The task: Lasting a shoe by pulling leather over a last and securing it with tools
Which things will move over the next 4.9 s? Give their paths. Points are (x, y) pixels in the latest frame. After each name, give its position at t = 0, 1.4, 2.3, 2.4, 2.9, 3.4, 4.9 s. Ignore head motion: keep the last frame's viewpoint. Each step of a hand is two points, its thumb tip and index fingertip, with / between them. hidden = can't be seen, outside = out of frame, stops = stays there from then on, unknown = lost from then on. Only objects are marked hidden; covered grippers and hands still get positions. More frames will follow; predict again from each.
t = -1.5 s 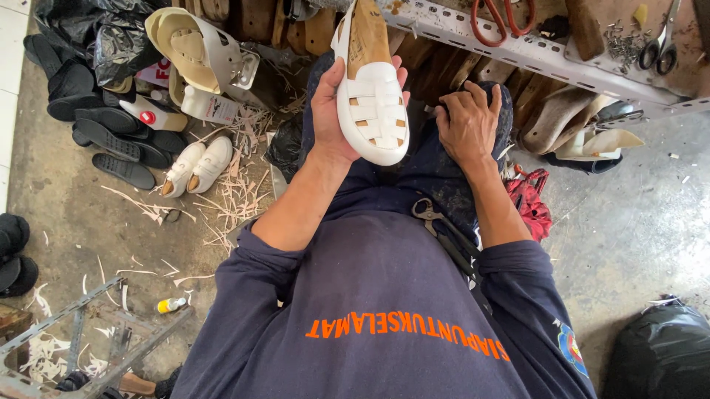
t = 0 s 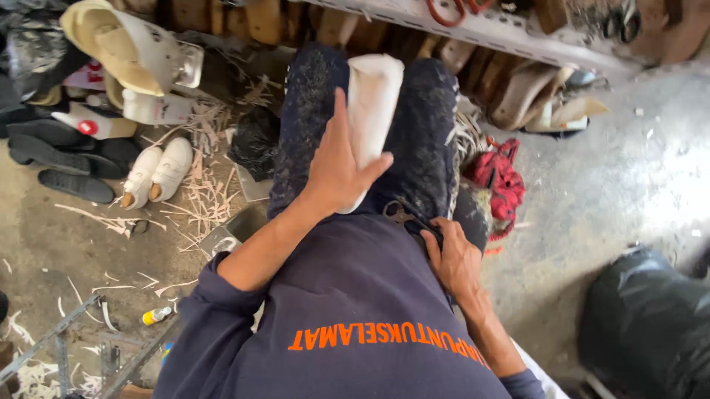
white leather shoe on a wooden last: (369, 124) (399, 128) (416, 135) (415, 131) (388, 148) (400, 147) (387, 142)
dark metal lasting pincers: (415, 224) (459, 142) (451, 162) (449, 163) (443, 162) (457, 167) (431, 162)
left hand: (388, 155)/(341, 88) (408, 137)/(403, 95) (415, 151)/(415, 108) (414, 147)/(410, 104) (412, 81)/(424, 95) (425, 90)/(427, 99) (405, 83)/(406, 99)
right hand: (424, 233)/(433, 220) (466, 151)/(460, 176) (481, 181)/(483, 177) (459, 189)/(471, 171) (449, 178)/(427, 181) (454, 178)/(436, 177) (430, 183)/(433, 167)

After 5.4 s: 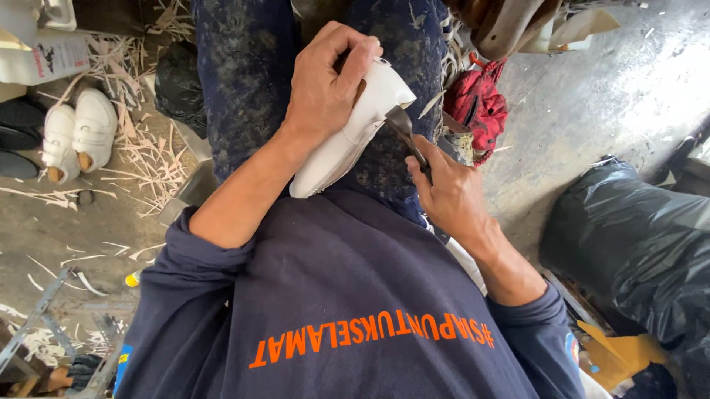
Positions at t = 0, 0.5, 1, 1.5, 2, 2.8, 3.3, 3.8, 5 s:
white leather shoe on a wooden last: (355, 127) (360, 133) (376, 105) (383, 101) (378, 100) (378, 114) (373, 110) (363, 101) (331, 133)
dark metal lasting pincers: (409, 140) (413, 152) (410, 152) (418, 137) (415, 142) (415, 157) (391, 178) stops
left hand: (371, 42)/(375, 61) (375, 61)/(379, 68) (386, 115)/(390, 68) (378, 111)/(395, 65) (382, 112)/(397, 78) (387, 119)/(398, 90) (389, 114)/(390, 82) (387, 107)/(330, 29) (352, 90)/(347, 31)
right hand: (411, 161)/(417, 136) (417, 171)/(424, 153) (416, 170)/(418, 148) (432, 158)/(418, 129) (437, 158)/(436, 143) (410, 174)/(412, 192) (471, 60)/(493, 67) outside/(508, 27) (422, 128)/(455, 101)

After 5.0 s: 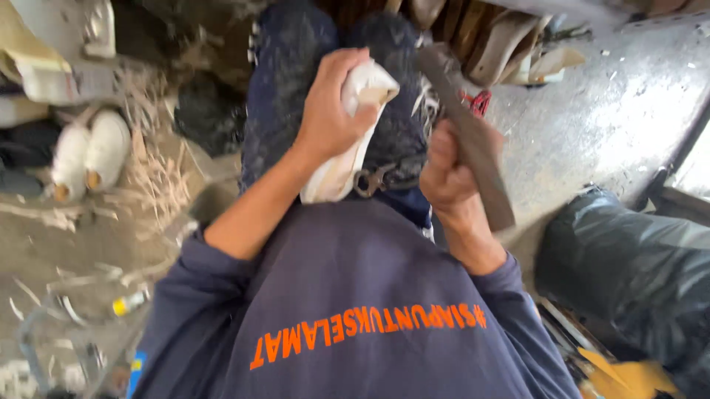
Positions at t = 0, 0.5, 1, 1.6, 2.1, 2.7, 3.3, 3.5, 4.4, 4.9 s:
white leather shoe on a wooden last: (349, 135) (348, 135) (348, 137) (359, 122) (373, 117) (387, 109) (394, 102) (388, 109) (362, 130) (379, 118)
dark metal lasting pincers: (390, 177) (390, 177) (390, 177) (390, 177) (390, 177) (449, 185) (429, 135) (429, 129) (430, 187) (418, 144)
cobbler's hammer with wooden handle: (464, 133) (511, 92) (433, 108) outside hidden hidden hidden hidden hidden hidden
left hand: (369, 98)/(368, 48) (368, 104)/(369, 53) (369, 103)/(367, 52) (372, 96)/(355, 49) (357, 91)/(354, 37) (386, 127)/(397, 60) (379, 125)/(394, 78) (381, 119)/(387, 72) (375, 100)/(379, 62) (381, 105)/(386, 65)
right hand: (431, 131)/(458, 110) (464, 119)/(474, 127) (412, 114)/(409, 111) outside unknown

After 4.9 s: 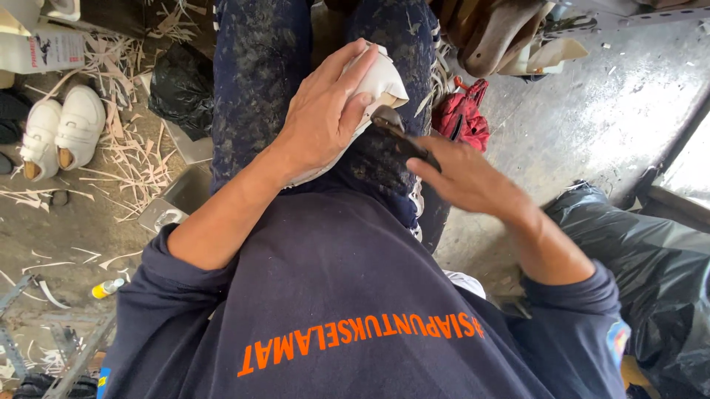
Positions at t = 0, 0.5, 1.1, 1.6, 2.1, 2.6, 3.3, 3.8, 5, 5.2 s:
white leather shoe on a wooden last: (364, 109) (374, 88) (375, 91) (373, 88) (376, 91) (378, 95) (372, 97) (377, 101) (367, 93) (361, 90)
dark metal lasting pincers: (405, 137) (422, 116) (420, 124) (411, 127) (418, 127) (415, 140) (409, 133) (409, 140) (385, 166) (385, 166)
left hand: (366, 95)/(373, 51) (369, 99)/(374, 53) (378, 103)/(379, 57) (372, 101)/(388, 66) (379, 101)/(393, 68) (382, 107)/(397, 76) (379, 99)/(389, 64) (382, 109)/(393, 69) (389, 101)/(383, 59) (382, 98)/(370, 48)
right hand: (412, 162)/(409, 154) (438, 136)/(443, 139) (454, 125)/(451, 119) (432, 146)/(424, 121) (438, 138)/(436, 124) (437, 160)/(439, 144) (416, 147)/(421, 135) (422, 155)/(427, 144) unknown

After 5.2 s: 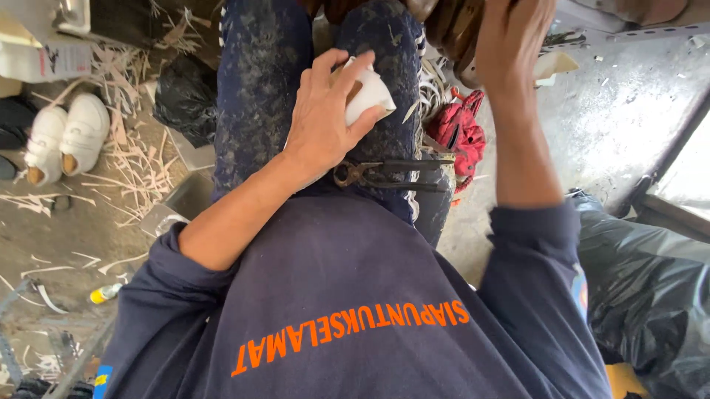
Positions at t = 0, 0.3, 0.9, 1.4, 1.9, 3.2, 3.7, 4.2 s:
white leather shoe on a wooden last: (362, 102) (362, 106) (352, 102) (327, 129) (330, 128) (328, 108) stops
cobbler's hammer with wooden handle: hidden (467, 115) (405, 111) (447, 89) (420, 115) (460, 106) (475, 95) (505, 112)
left hand: (382, 110)/(370, 62) (388, 109)/(336, 34) (384, 104)/(317, 29) (353, 80)/(350, 38) (367, 108)/(354, 42) (357, 135)/(343, 64) stops

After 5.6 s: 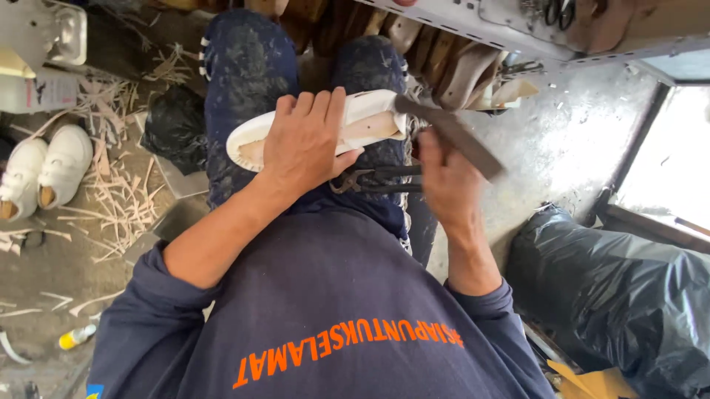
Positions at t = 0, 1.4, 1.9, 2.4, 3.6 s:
white leather shoe on a wooden last: (324, 129) (323, 120) (322, 120) (322, 118) (340, 139)
cobbler's hammer with wooden handle: (449, 133) (462, 155) (433, 150) (451, 126) (405, 110)
left hand: (355, 148)/(337, 85) (391, 123)/(352, 96) (390, 125)/(350, 92) (388, 127)/(352, 92) (369, 99)/(352, 55)
right hand: (426, 139)/(433, 135) (434, 151)/(439, 137) (413, 144)/(423, 141) (430, 131)/(435, 115) (394, 111)/(403, 104)

